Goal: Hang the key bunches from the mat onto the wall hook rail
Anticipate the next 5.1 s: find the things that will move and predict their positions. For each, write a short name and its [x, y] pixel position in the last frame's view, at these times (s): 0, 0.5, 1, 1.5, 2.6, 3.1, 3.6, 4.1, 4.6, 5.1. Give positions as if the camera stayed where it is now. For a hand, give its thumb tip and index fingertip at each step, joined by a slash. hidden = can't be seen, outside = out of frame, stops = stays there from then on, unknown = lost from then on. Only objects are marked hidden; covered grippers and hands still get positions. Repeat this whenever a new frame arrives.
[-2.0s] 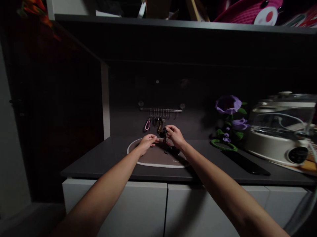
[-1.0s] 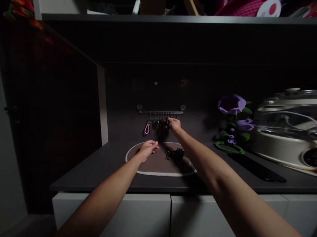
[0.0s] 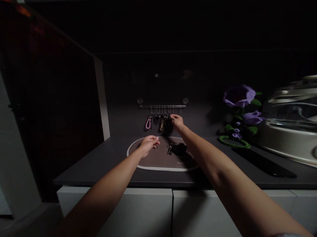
key bunch with black-headed keys: [171, 149] [171, 149] [171, 149] [171, 149] [170, 150] [166, 148] [164, 143] [163, 141] [164, 142] [168, 144]
left hand: [160, 137]/[158, 141] [161, 139]/[158, 142] [164, 145]/[161, 144] [164, 145]/[162, 143] [168, 148]/[170, 147] [166, 143]/[167, 143] [163, 135]/[162, 135] [162, 134]/[162, 133] [163, 134]/[163, 132] [166, 138]/[166, 135]
right hand: [169, 114]/[170, 116] [170, 119]/[171, 117] [172, 123]/[172, 119] [176, 126]/[176, 123] [176, 137]/[173, 135] [176, 137]/[173, 135] [175, 137]/[172, 135] [168, 140]/[167, 138] [168, 139]/[167, 139] [170, 135]/[171, 135]

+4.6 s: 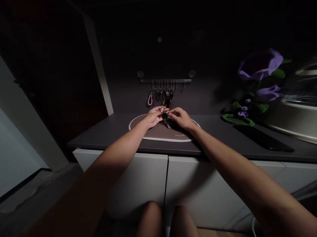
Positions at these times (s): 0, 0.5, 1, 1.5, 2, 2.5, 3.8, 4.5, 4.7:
key bunch with black-headed keys: [165, 117] [169, 118] [175, 119] [179, 104] [176, 94] [176, 95] [174, 99] stops
key bunch with green-black fob and red tag: [180, 124] [180, 124] [180, 124] [180, 124] [180, 124] [180, 124] [180, 124] [188, 123] [188, 124]
left hand: [164, 109]/[165, 108] [168, 113]/[168, 110] [168, 115]/[168, 113] [167, 117]/[169, 115] [166, 117]/[168, 115] [166, 117]/[168, 115] [168, 118]/[170, 117] [186, 129]/[181, 127] [186, 129]/[182, 126]
right hand: [169, 114]/[168, 114] [172, 110]/[173, 111] [175, 108]/[175, 108] [179, 92]/[180, 93] [178, 84]/[178, 85] [177, 85]/[176, 85] [177, 99]/[178, 97] [189, 118]/[188, 117] [189, 119]/[188, 118]

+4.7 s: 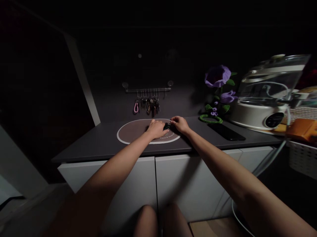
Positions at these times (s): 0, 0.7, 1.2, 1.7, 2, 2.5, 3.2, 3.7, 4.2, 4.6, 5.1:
key bunch with green-black fob and red tag: [168, 126] [163, 124] [159, 121] [158, 119] [160, 121] [166, 120] [162, 104] stops
left hand: [169, 131]/[166, 128] [160, 121]/[161, 122] [158, 116]/[160, 119] [155, 114]/[155, 117] [158, 117]/[159, 119] [160, 120]/[161, 119] [153, 118]/[154, 121] [152, 119]/[153, 121] [152, 119]/[153, 121] [152, 119]/[153, 121] [154, 121]/[155, 122]
right hand: [171, 122]/[170, 121] [168, 122]/[167, 122] [165, 122]/[163, 120] [166, 117]/[166, 118] [169, 114]/[169, 115] [169, 109]/[169, 112] [164, 92]/[163, 94] [162, 92]/[161, 93] [162, 95]/[162, 96] [164, 97]/[163, 95] [163, 107]/[162, 106]

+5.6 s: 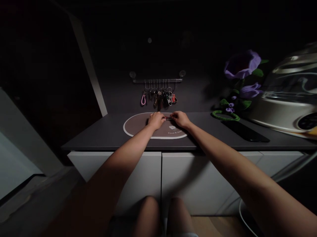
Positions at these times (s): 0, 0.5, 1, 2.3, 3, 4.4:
small key on a ring: [167, 118] [167, 118] [166, 116] [169, 114] [179, 95] hidden
left hand: [165, 119]/[165, 118] [164, 119]/[164, 119] [162, 114]/[164, 115] [164, 111]/[165, 111] [166, 115]/[166, 117] [163, 114]/[164, 111]
right hand: [172, 117]/[170, 117] [171, 118]/[169, 118] [169, 116]/[167, 116] [170, 109]/[170, 110] [181, 89]/[181, 90] unknown

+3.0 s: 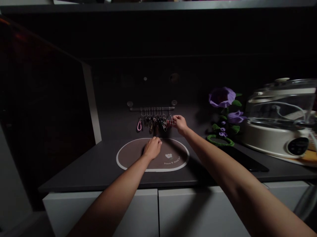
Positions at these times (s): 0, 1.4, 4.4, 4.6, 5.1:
key bunch with pink loop strap: [140, 124] [140, 124] hidden [150, 129] [139, 146]
key bunch with brown strap: [155, 125] [155, 125] [157, 121] [157, 136] hidden
key bunch with green-black fob and red tag: [165, 124] hidden [162, 116] [163, 129] [163, 149]
small bunch of dark and silver keys: [147, 121] [147, 121] hidden [153, 128] [141, 150]
left hand: [161, 142]/[161, 144] [158, 141]/[159, 137] unknown

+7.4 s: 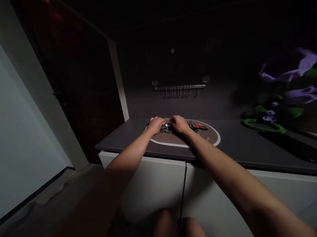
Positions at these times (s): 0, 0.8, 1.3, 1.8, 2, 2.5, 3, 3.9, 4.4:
key bunch with pink loop strap: [165, 126] [163, 122] [162, 123] [163, 123] [164, 123] [168, 114] [165, 102] stops
left hand: [165, 123]/[166, 125] [163, 116]/[163, 117] [161, 112]/[161, 112] [161, 112]/[162, 112] [162, 113]/[162, 114] [157, 114]/[158, 116] stops
right hand: [171, 121]/[169, 121] [172, 120]/[170, 120] [167, 116]/[165, 116] [167, 115]/[166, 115] [168, 113]/[168, 114] [173, 106]/[173, 107] [169, 93]/[169, 97] [168, 97]/[167, 98] [167, 101]/[167, 98]

